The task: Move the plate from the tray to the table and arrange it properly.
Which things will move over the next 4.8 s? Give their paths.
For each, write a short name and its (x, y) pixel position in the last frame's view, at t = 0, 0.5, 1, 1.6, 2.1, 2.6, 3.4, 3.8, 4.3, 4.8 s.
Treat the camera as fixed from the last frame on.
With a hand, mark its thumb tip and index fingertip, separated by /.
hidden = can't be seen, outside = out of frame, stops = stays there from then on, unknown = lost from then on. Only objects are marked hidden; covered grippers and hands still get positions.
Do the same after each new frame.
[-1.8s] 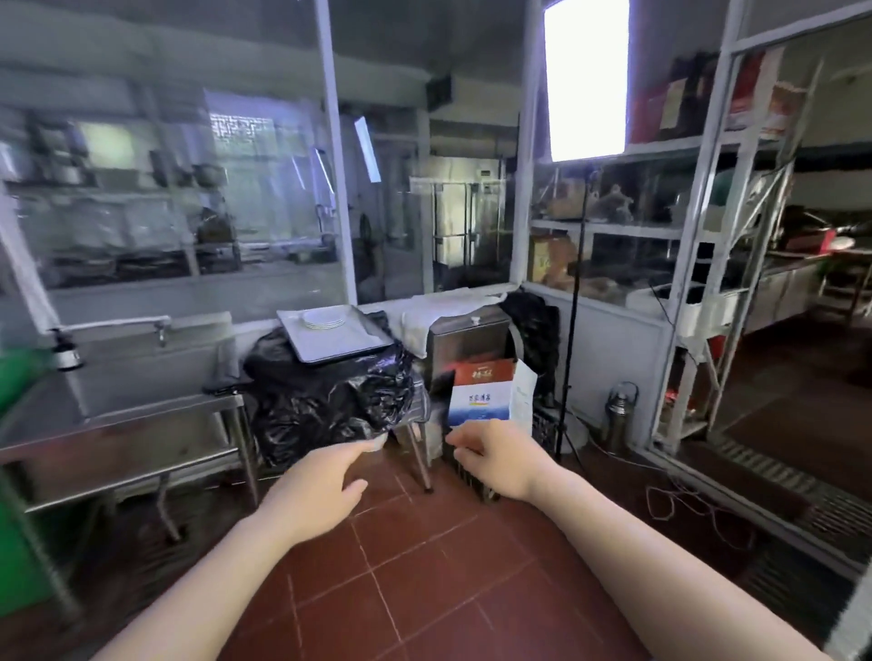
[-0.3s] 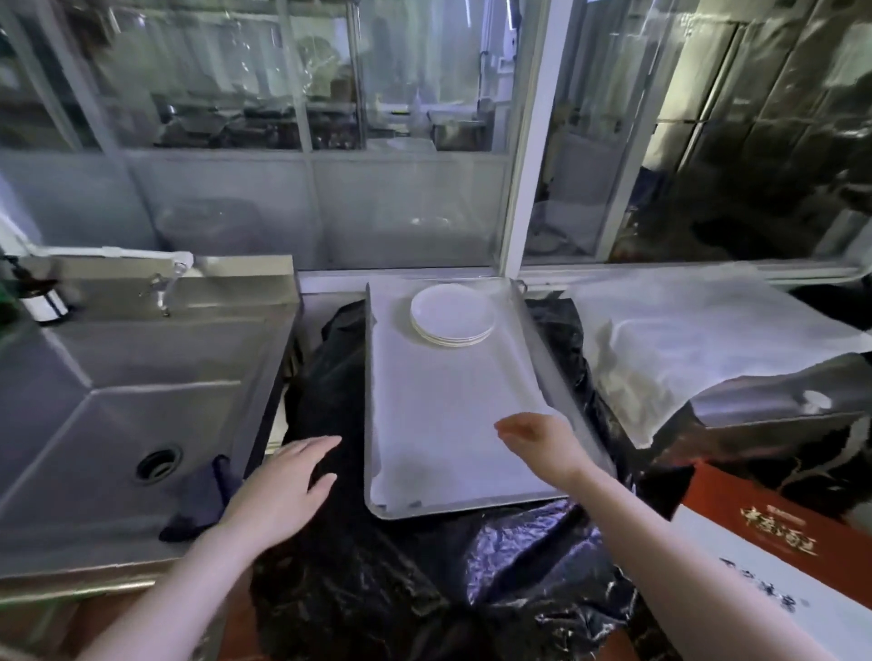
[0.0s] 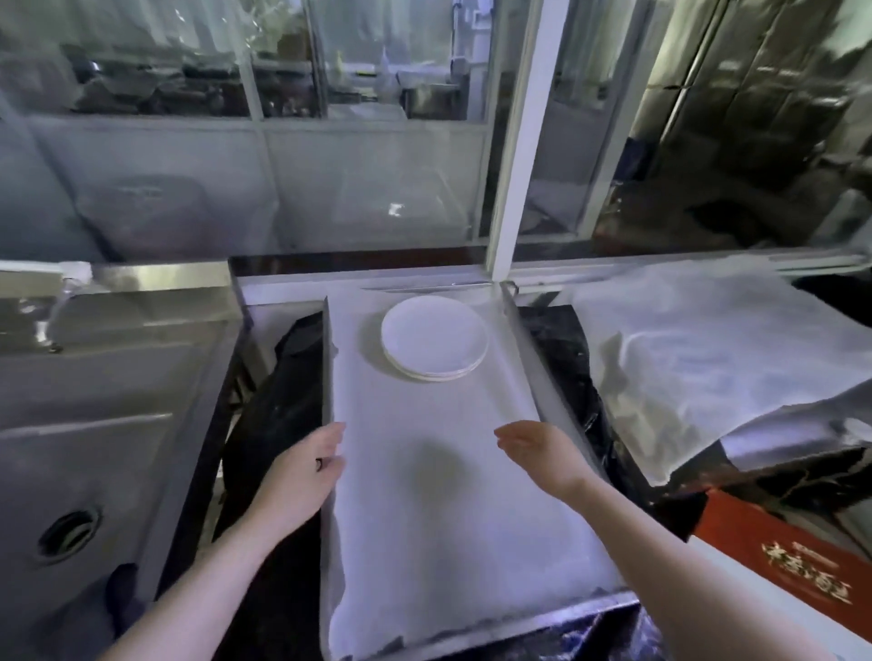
small stack of white plates: (435, 337) (435, 337) (434, 339) (435, 348) (440, 351) (441, 431) hidden hidden hidden hidden
left hand: (339, 460)/(348, 425) (372, 354)/(369, 352) (396, 344)/(394, 351) (396, 363)/(391, 360) (388, 372)/(383, 363) (366, 454)/(367, 424) unknown
right hand: (505, 445)/(493, 438) (480, 351)/(479, 352) (467, 343)/(470, 348) (474, 355)/(475, 346) (488, 356)/(484, 348) (523, 453)/(516, 428) unknown

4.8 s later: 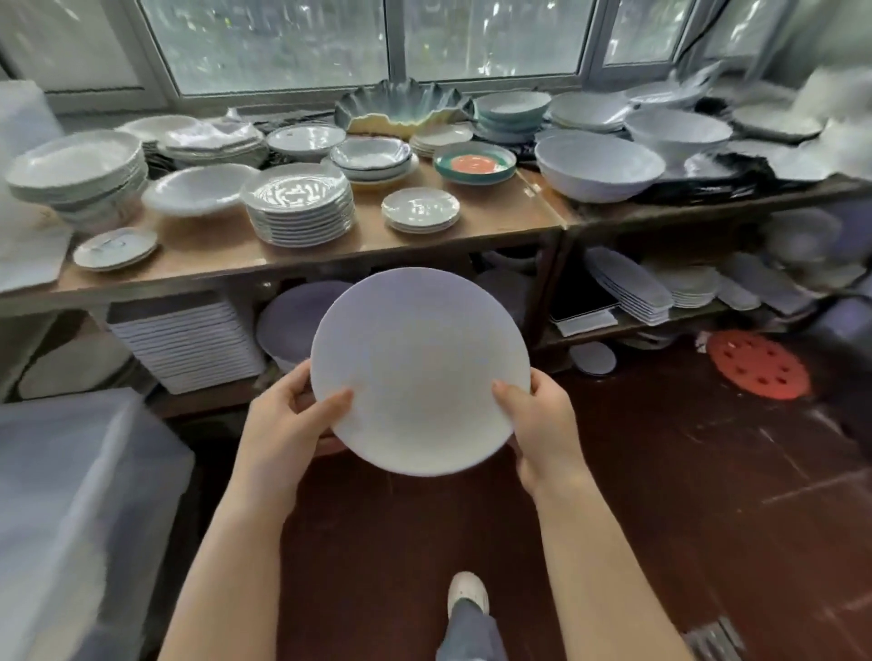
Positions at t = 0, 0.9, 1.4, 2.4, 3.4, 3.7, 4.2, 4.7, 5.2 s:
small stack of white plates: (420, 371) (420, 183) (409, 191) (424, 203) (424, 207) (423, 210) (419, 203) (419, 196) (419, 186)
left hand: (348, 390)/(346, 355) (385, 193)/(385, 186) (385, 201)/(380, 198) (402, 212)/(393, 210) (405, 216)/(401, 221) (404, 219)/(392, 232) (399, 212)/(401, 217) (401, 198)/(386, 198) (396, 195)/(396, 190)
right hand: (493, 383)/(491, 364) (454, 181)/(455, 177) (439, 189)/(439, 185) (454, 201)/(449, 194) (453, 199)/(449, 197) (449, 198)/(449, 200) (445, 197)/(447, 199) (442, 197)/(451, 197) (440, 193)/(444, 200)

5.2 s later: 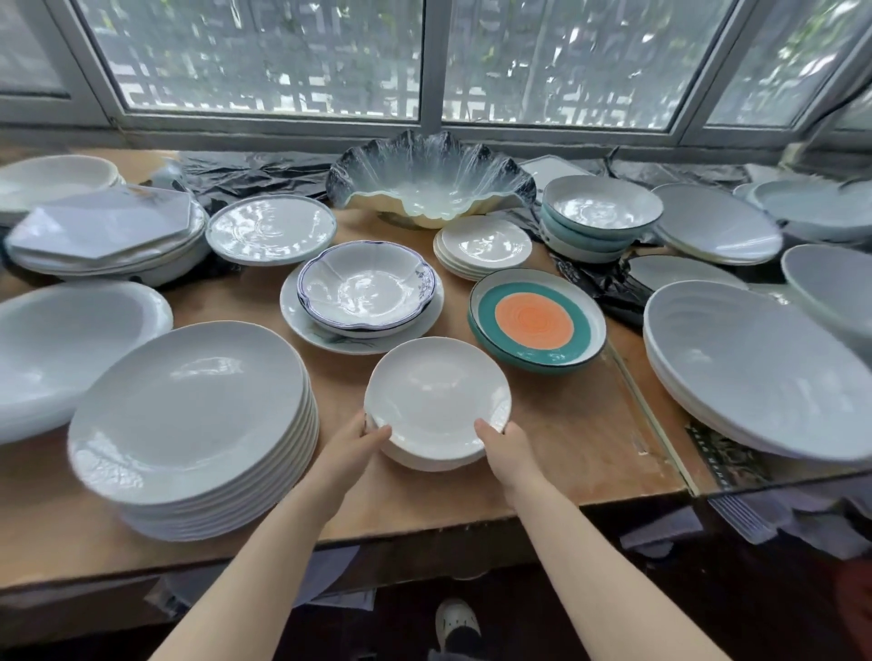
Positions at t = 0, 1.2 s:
left hand: (391, 424)/(393, 405) (378, 401)/(386, 385)
right hand: (476, 420)/(481, 418) (471, 398)/(471, 409)

